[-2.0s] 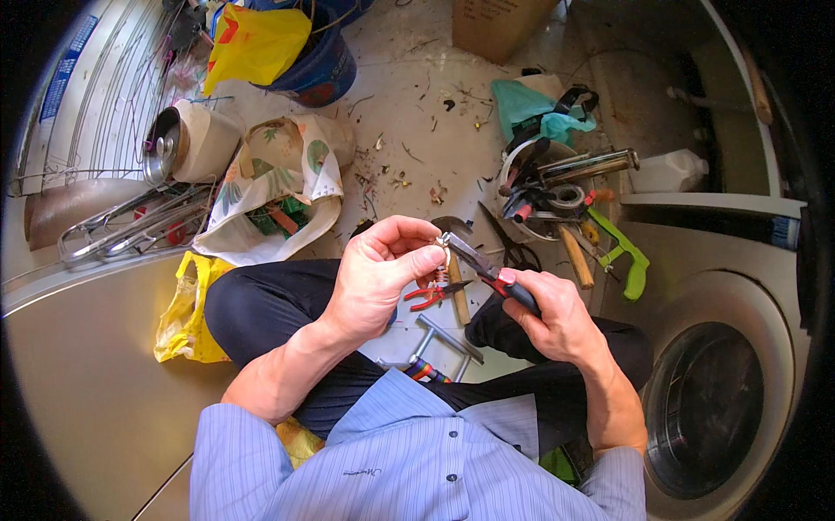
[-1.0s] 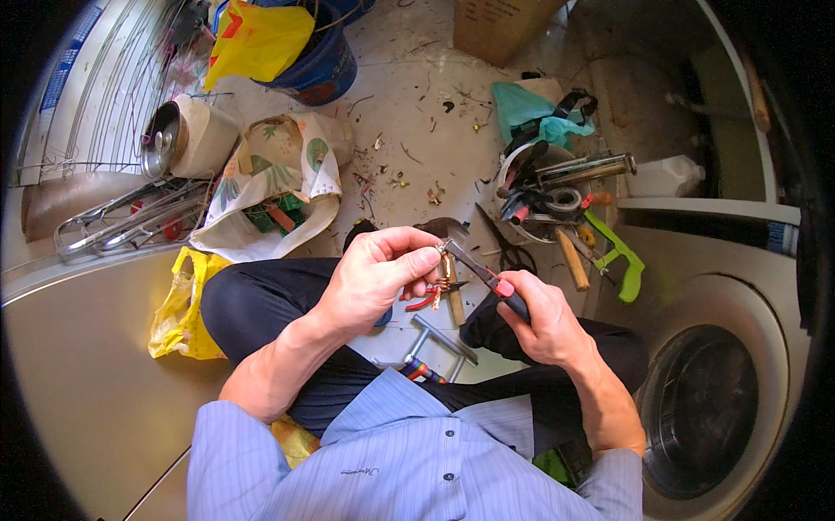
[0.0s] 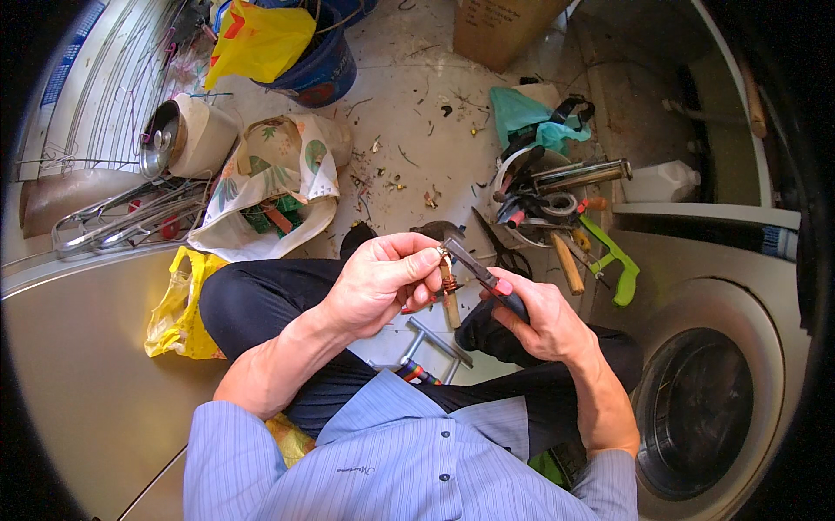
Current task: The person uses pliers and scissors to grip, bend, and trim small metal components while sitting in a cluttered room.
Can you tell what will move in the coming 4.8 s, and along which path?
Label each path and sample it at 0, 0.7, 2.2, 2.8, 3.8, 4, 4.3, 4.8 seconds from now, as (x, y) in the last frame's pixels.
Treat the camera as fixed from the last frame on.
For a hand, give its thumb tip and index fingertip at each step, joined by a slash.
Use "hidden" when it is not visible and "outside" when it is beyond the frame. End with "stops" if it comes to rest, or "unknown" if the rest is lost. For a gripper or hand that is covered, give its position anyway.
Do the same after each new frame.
small metal component with copper coil: (446, 267) (453, 265) (432, 230) (430, 224) (449, 229) (446, 226) (442, 242) (442, 245)
left hand: (428, 248)/(443, 256) (436, 247)/(450, 267) (419, 242)/(431, 222) (421, 245)/(437, 229) (437, 240)/(447, 243) (436, 236)/(440, 248) (436, 242)/(433, 261) (427, 236)/(436, 263)
right hand: (498, 317)/(488, 274) (510, 300)/(502, 270) (491, 315)/(484, 286) (497, 312)/(494, 274) (527, 307)/(518, 277) (524, 305)/(514, 277) (522, 313)/(512, 285) (517, 314)/(509, 287)

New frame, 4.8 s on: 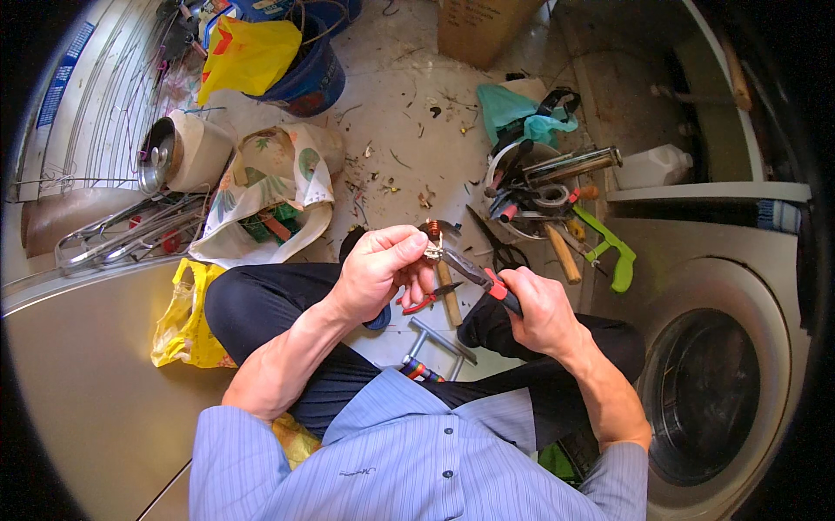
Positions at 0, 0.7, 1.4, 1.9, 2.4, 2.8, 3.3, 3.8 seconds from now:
red and black combination pliers: (489, 283) (486, 267) (486, 277) (489, 277) (490, 266) (488, 265) (491, 268) (480, 275)
left hand: (418, 232)/(429, 259) (424, 237)/(424, 249) (424, 246)/(432, 262) (429, 253)/(437, 263) (427, 247)/(433, 261) stops
right hand: (513, 306)/(503, 279) (514, 292)/(504, 263) (499, 305)/(494, 283) (500, 303)/(497, 282) (513, 292)/(502, 255) (512, 291)/(500, 253) (508, 291)/(502, 266) (487, 305)/(482, 290)

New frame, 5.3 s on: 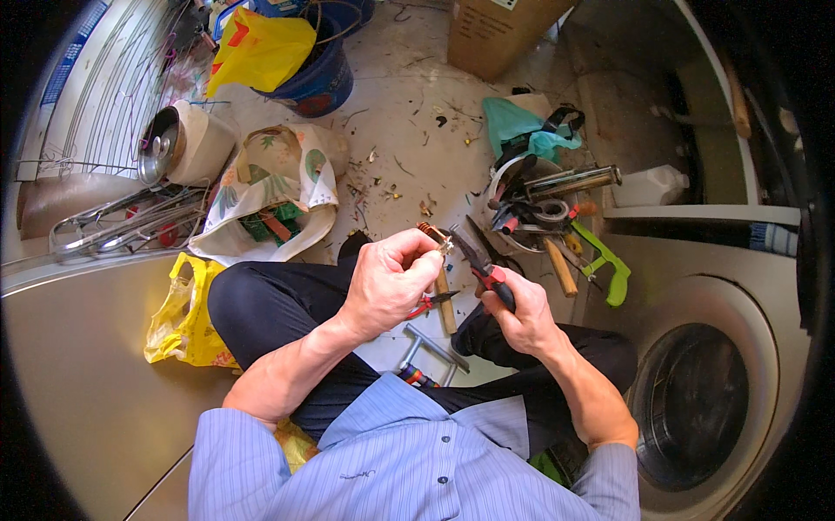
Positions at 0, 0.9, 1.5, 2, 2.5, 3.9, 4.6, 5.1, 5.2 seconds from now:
red and black combination pliers: (484, 274) (482, 272) (478, 272) (471, 273) (469, 271) (477, 301) (484, 293) (499, 244) (503, 244)
small metal component with copper coil: (437, 238) (418, 218) (419, 216) (423, 215) (425, 213) (436, 248) (410, 222) (453, 241) (463, 252)
left hand: (440, 255)/(440, 264) (419, 235)/(423, 244) (424, 236)/(419, 238) (429, 236)/(426, 235) (429, 232)/(426, 234) (428, 267)/(431, 264) (397, 221)/(416, 231) (440, 242)/(455, 258) (448, 247)/(461, 266)
right hand: (489, 293)/(482, 278) (490, 306)/(486, 276) (488, 303)/(484, 272) (485, 302)/(482, 274) (486, 304)/(484, 274) (489, 328)/(489, 320) (493, 325)/(493, 318) (491, 290)/(490, 281) (492, 288)/(491, 279)

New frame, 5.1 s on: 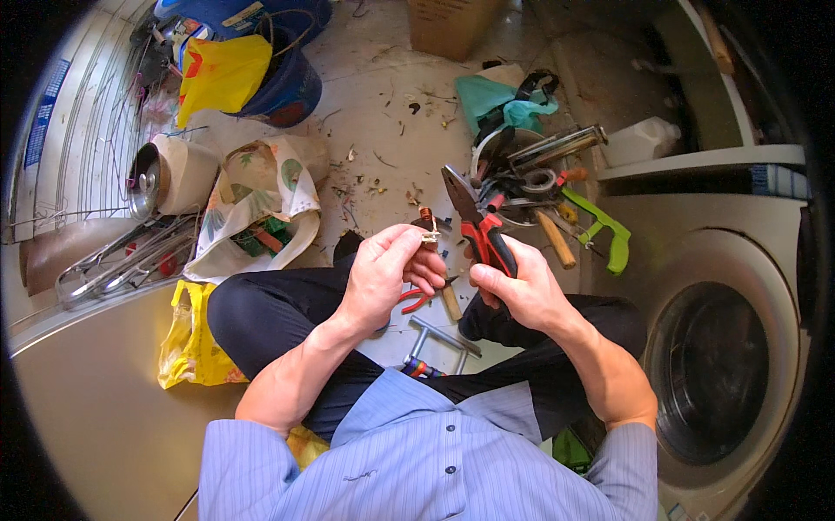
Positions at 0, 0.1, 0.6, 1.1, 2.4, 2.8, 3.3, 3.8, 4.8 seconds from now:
red and black combination pliers: (476, 224) (481, 224) (497, 217) (492, 212) (479, 221) (484, 214) stops
small metal component with copper coil: (428, 228) (439, 238) (469, 265) (469, 258) (464, 264) (468, 261) (467, 261) (468, 259) (466, 252)
left hand: (414, 231)/(433, 245) (423, 235)/(440, 252) (451, 256)/(461, 283) (448, 253)/(462, 278) (449, 256)/(462, 280) (451, 258)/(468, 275) (456, 266)/(467, 274) (451, 254)/(464, 275) (444, 244)/(456, 273)
right hand: (474, 273)/(474, 264) (474, 271)/(475, 261) (483, 268)/(477, 240) (481, 264)/(479, 239) (476, 266)/(474, 261) (478, 260)/(478, 254) (479, 259)/(475, 248) stops

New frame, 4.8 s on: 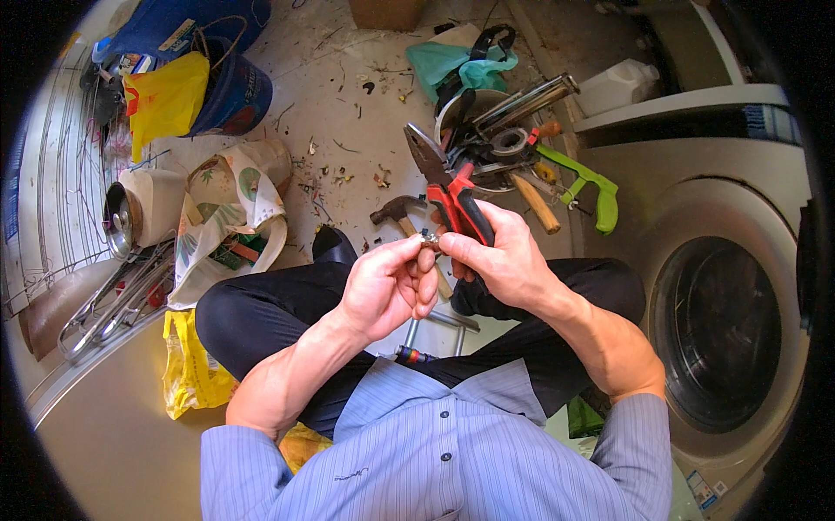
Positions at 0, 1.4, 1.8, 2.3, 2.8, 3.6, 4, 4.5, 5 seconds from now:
red and black combination pliers: (449, 190) (438, 227) (437, 229) (446, 243) (445, 243) (439, 206) (441, 190) stops
small metal component with copper coil: (431, 238) (370, 201) (371, 205) (379, 211) (377, 207) (402, 222) (426, 241) stops
left hand: (407, 232)/(424, 263) (358, 212)/(380, 218) (368, 217)/(387, 230) (373, 223)/(395, 229) (371, 223)/(388, 224) (392, 234)/(414, 243) (421, 253)/(435, 267) (412, 246)/(427, 272) (409, 248)/(431, 273)
right hand: (446, 242)/(443, 228) (460, 266)/(446, 235) (473, 260)/(450, 221) (463, 273)/(452, 245) (461, 273)/(450, 250) (443, 249)/(438, 235) (445, 241)/(441, 228) (442, 242)/(435, 226) (439, 242)/(432, 224)

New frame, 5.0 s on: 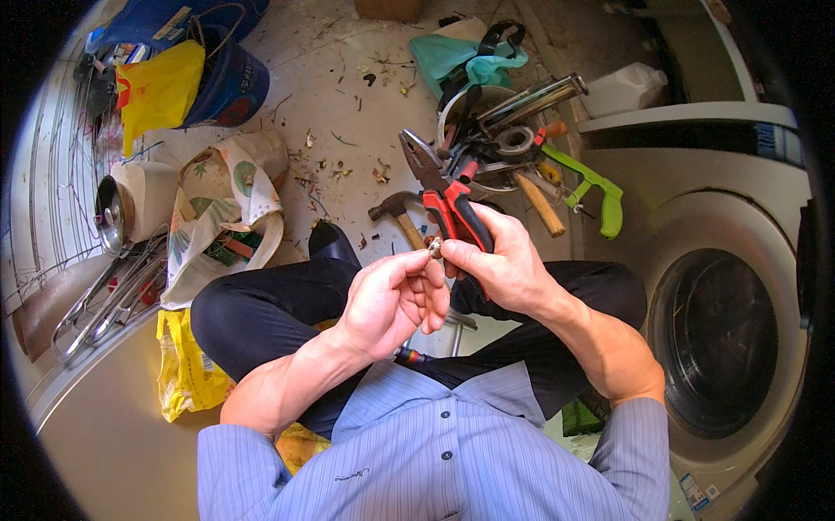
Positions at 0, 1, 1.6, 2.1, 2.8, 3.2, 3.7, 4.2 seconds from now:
red and black combination pliers: (445, 194) (455, 191) (448, 193) (457, 186) (465, 185) (460, 182) (463, 186) (462, 204)
small metal component with copper coil: (434, 246) (432, 241) (424, 240) (444, 246) (446, 236) (443, 237) (446, 241) (399, 215)
left hand: (414, 251)/(437, 279) (440, 259)/(448, 286) (435, 264)/(429, 284) (445, 275)/(441, 277) (436, 258)/(436, 260) (434, 253)/(441, 262) (433, 248)/(442, 261) (371, 224)/(391, 238)
right hand: (447, 247)/(439, 227) (454, 247)/(446, 223) (451, 248)/(449, 236) (449, 243)/(449, 229) (455, 227)/(452, 227) (454, 228)/(452, 228) (457, 226)/(456, 229) (468, 245)/(461, 234)

